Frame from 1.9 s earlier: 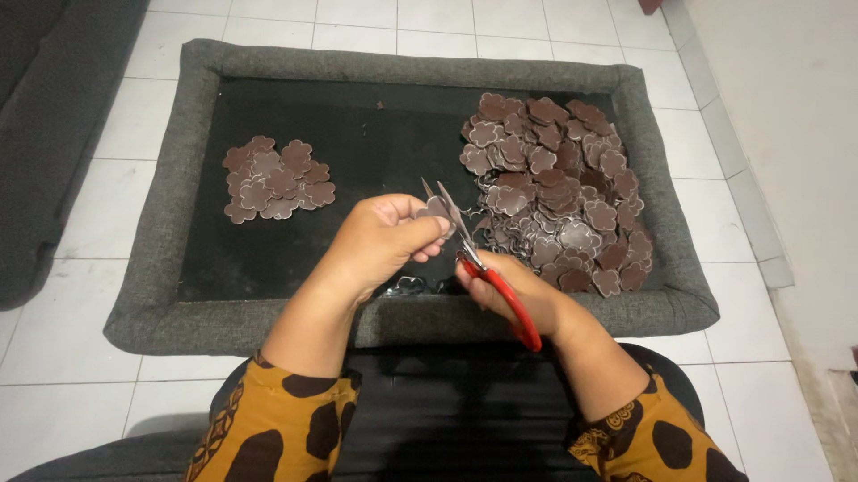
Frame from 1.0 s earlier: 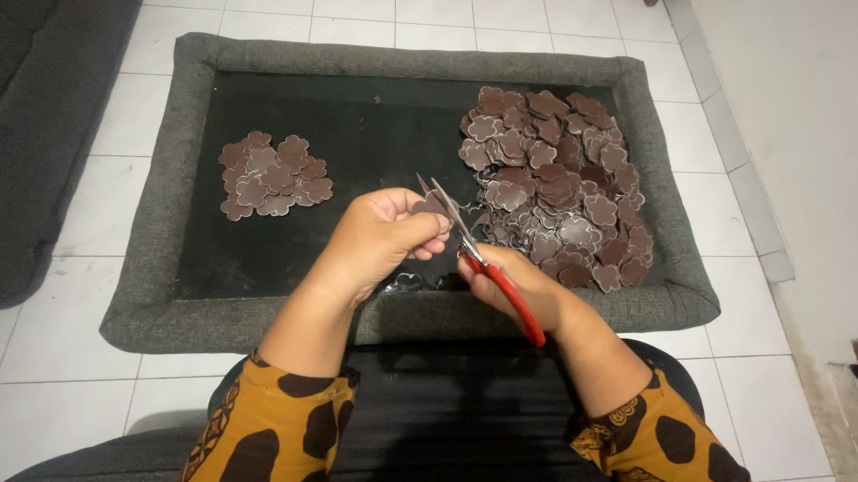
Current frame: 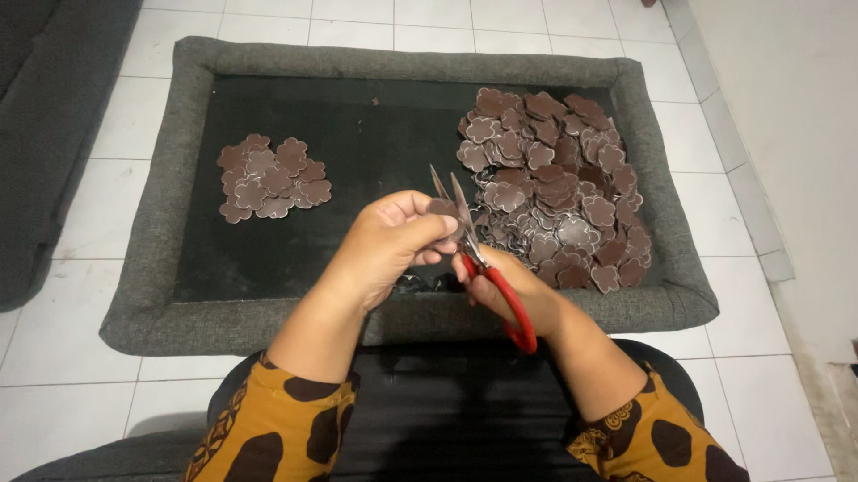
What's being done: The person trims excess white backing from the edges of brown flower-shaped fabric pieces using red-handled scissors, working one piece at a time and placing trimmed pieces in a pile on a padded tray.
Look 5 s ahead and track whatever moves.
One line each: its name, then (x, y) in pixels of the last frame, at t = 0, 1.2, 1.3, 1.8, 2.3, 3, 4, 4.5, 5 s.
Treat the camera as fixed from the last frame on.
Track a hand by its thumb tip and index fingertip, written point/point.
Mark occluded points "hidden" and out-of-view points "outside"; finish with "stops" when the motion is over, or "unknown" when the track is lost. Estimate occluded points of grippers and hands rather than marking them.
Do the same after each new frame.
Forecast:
brown flower-shaped fabric piece: (446, 217) (455, 227) (455, 227) (453, 223) (444, 222) (435, 217) (427, 202) stops
left hand: (449, 220)/(448, 220) (453, 223)/(455, 226) (453, 222)/(455, 223) (451, 217)/(453, 221) (443, 215)/(448, 217) (435, 209)/(438, 212) (430, 204)/(435, 207) (433, 205)/(436, 209) (436, 207)/(438, 210)
right hand: (474, 285)/(462, 282) (487, 275)/(465, 281) (489, 277)/(466, 283) (479, 272)/(475, 282) (472, 266)/(474, 281) (470, 263)/(482, 283) (463, 282)/(460, 285) (467, 276)/(461, 287) (464, 272)/(467, 285)

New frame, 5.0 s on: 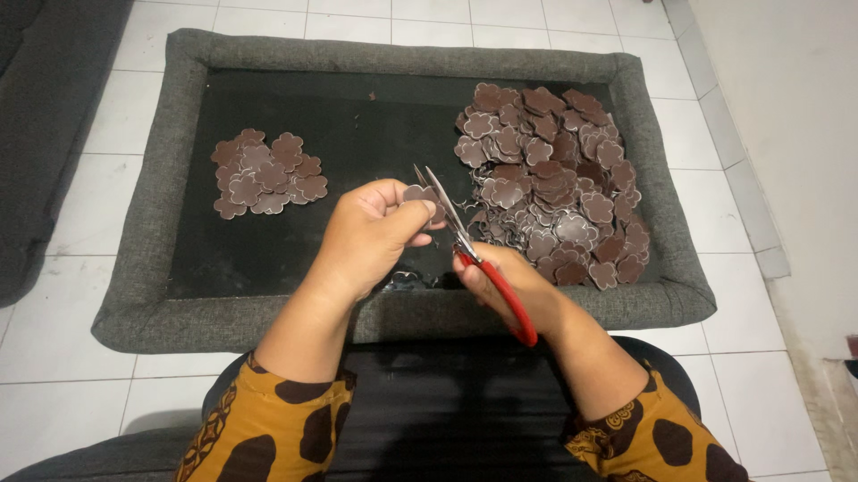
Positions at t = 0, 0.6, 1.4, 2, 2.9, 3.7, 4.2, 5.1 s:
brown flower-shaped fabric piece: (422, 204) (419, 200) (423, 212) (423, 214) (425, 216) (424, 218) (428, 222) (459, 227)
left hand: (432, 204)/(434, 208) (426, 203)/(428, 208) (428, 218)/(429, 221) (425, 218)/(429, 220) (427, 219)/(430, 223) (425, 224)/(430, 230) (430, 225)/(435, 230) (457, 228)/(452, 232)
right hand: (460, 270)/(464, 282) (460, 273)/(466, 284) (458, 280)/(468, 286) (460, 281)/(469, 287) (460, 285)/(469, 289) (459, 290)/(470, 292) (460, 293)/(470, 293) (481, 276)/(465, 275)

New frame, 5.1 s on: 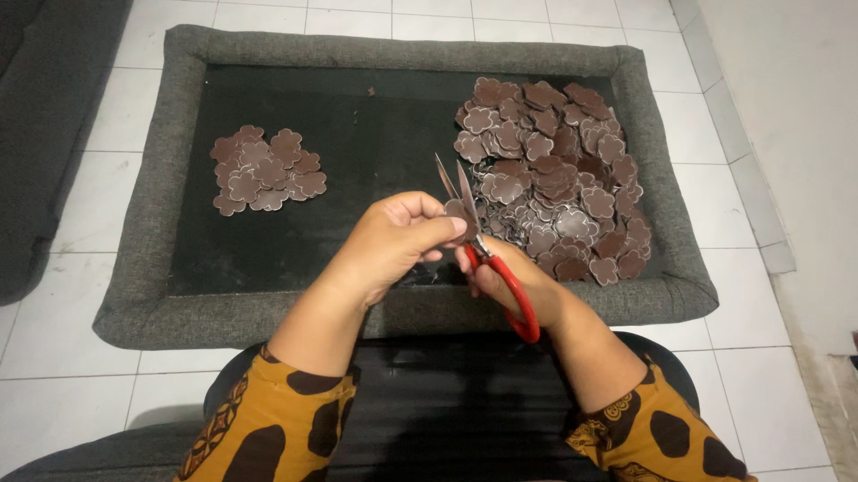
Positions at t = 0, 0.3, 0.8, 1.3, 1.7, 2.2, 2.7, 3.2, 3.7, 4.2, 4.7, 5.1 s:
red-handled scissors: (480, 249) (478, 244) (481, 248) (483, 245) (480, 244) (486, 238) (492, 232) (480, 233) (489, 233) (539, 218) (624, 177) (626, 174)
brown flower-shaped fabric piece: (459, 221) (455, 220) (455, 221) (454, 219) (448, 214) (435, 217) (428, 196) (419, 191) (345, 148) hidden hidden hidden
left hand: (456, 223)/(451, 226) (454, 221)/(446, 224) (450, 216)/(449, 212) (449, 211)/(446, 211) (443, 208)/(441, 206) (435, 211)/(441, 194) (396, 191)/(434, 166) (390, 190)/(423, 159) (337, 139)/(338, 133) (330, 159)/(266, 129) (497, 207)/(441, 165) (527, 232)/(472, 147)
right hand: (479, 271)/(464, 270) (472, 269)/(469, 271) (481, 276)/(468, 276) (476, 266)/(476, 277) (471, 260)/(473, 276) (479, 254)/(469, 264) (489, 236)/(471, 260) (479, 240)/(462, 264) (488, 236)/(466, 261) (538, 220)/(508, 247) (636, 177)/(577, 207) (640, 176)/(583, 203)

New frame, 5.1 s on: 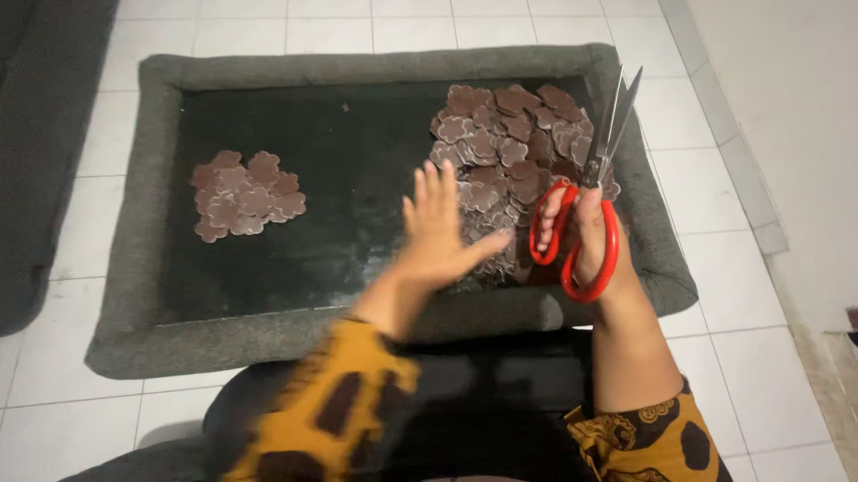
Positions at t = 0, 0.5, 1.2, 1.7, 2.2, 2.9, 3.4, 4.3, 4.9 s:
red-handled scissors: (590, 185) (613, 180) (562, 187) (542, 192) (487, 239) (520, 220) (517, 223) (527, 229) (533, 227)
brown flower-shaped fabric piece: hidden hidden (486, 188) (465, 207) (426, 216) (442, 229) stops
left hand: (504, 242)/(444, 161) (509, 276)/(471, 173) (491, 208)/(471, 157) (467, 238)/(421, 168) (427, 228)/(427, 190) (398, 239)/(413, 194) (441, 254)/(434, 216) (402, 235)/(412, 205) (355, 232)/(353, 192)
right hand: (601, 188)/(552, 214) (625, 184)/(569, 209) (527, 200)/(529, 215) (479, 215)/(497, 207) (447, 254)/(457, 249) (459, 239)/(481, 232) (460, 239)/(483, 232) (461, 244)/(484, 237) (467, 245)/(489, 239)

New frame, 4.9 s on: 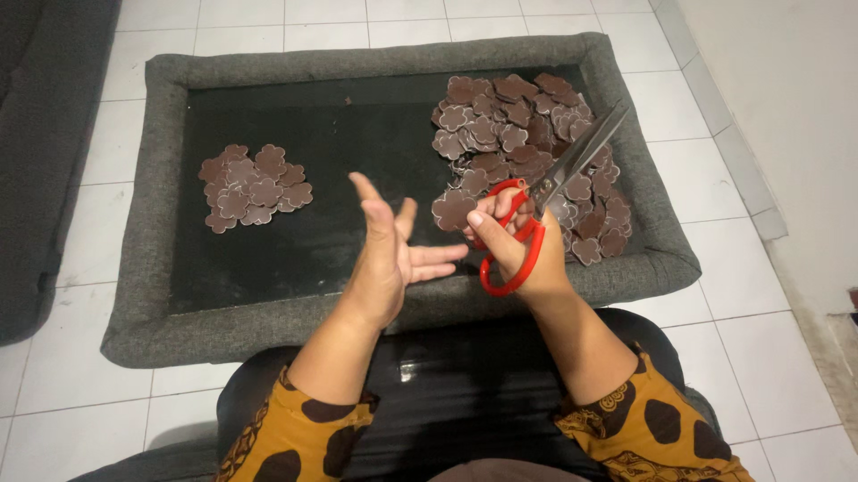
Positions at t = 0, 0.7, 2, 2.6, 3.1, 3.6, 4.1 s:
red-handled scissors: (540, 199) (548, 194) (543, 200) (539, 203) (536, 200) (533, 208) (453, 253)
brown flower-shaped fabric piece: (454, 210) (444, 207) (455, 223) (463, 228) (450, 218) (456, 227) (416, 181)
left hand: (369, 204)/(362, 174) (433, 215)/(431, 218) (435, 227)/(434, 223) (443, 221)/(440, 207) (442, 219)/(452, 206) (445, 225)/(451, 213) (404, 199)/(396, 191)
right hand: (476, 220)/(497, 213) (490, 210)/(502, 208) (481, 223)/(499, 215) (480, 225)/(498, 220) (484, 216)/(495, 219) (472, 232)/(489, 225) (435, 278)/(433, 271)

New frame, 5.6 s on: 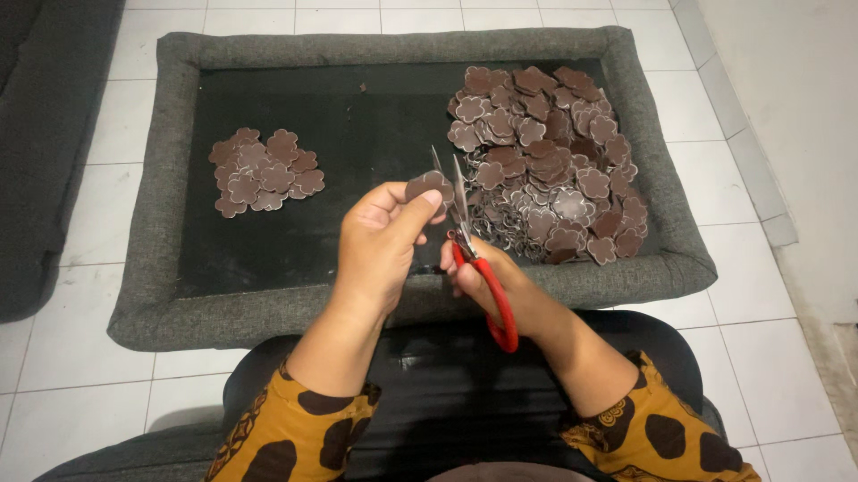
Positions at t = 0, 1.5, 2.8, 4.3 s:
left hand: (431, 196)/(432, 195) (434, 198)/(438, 200) (430, 192)/(432, 189) (433, 200)/(415, 181)
right hand: (457, 271)/(445, 268) (470, 266)/(458, 275) (467, 260)/(471, 272) (464, 269)/(474, 277)

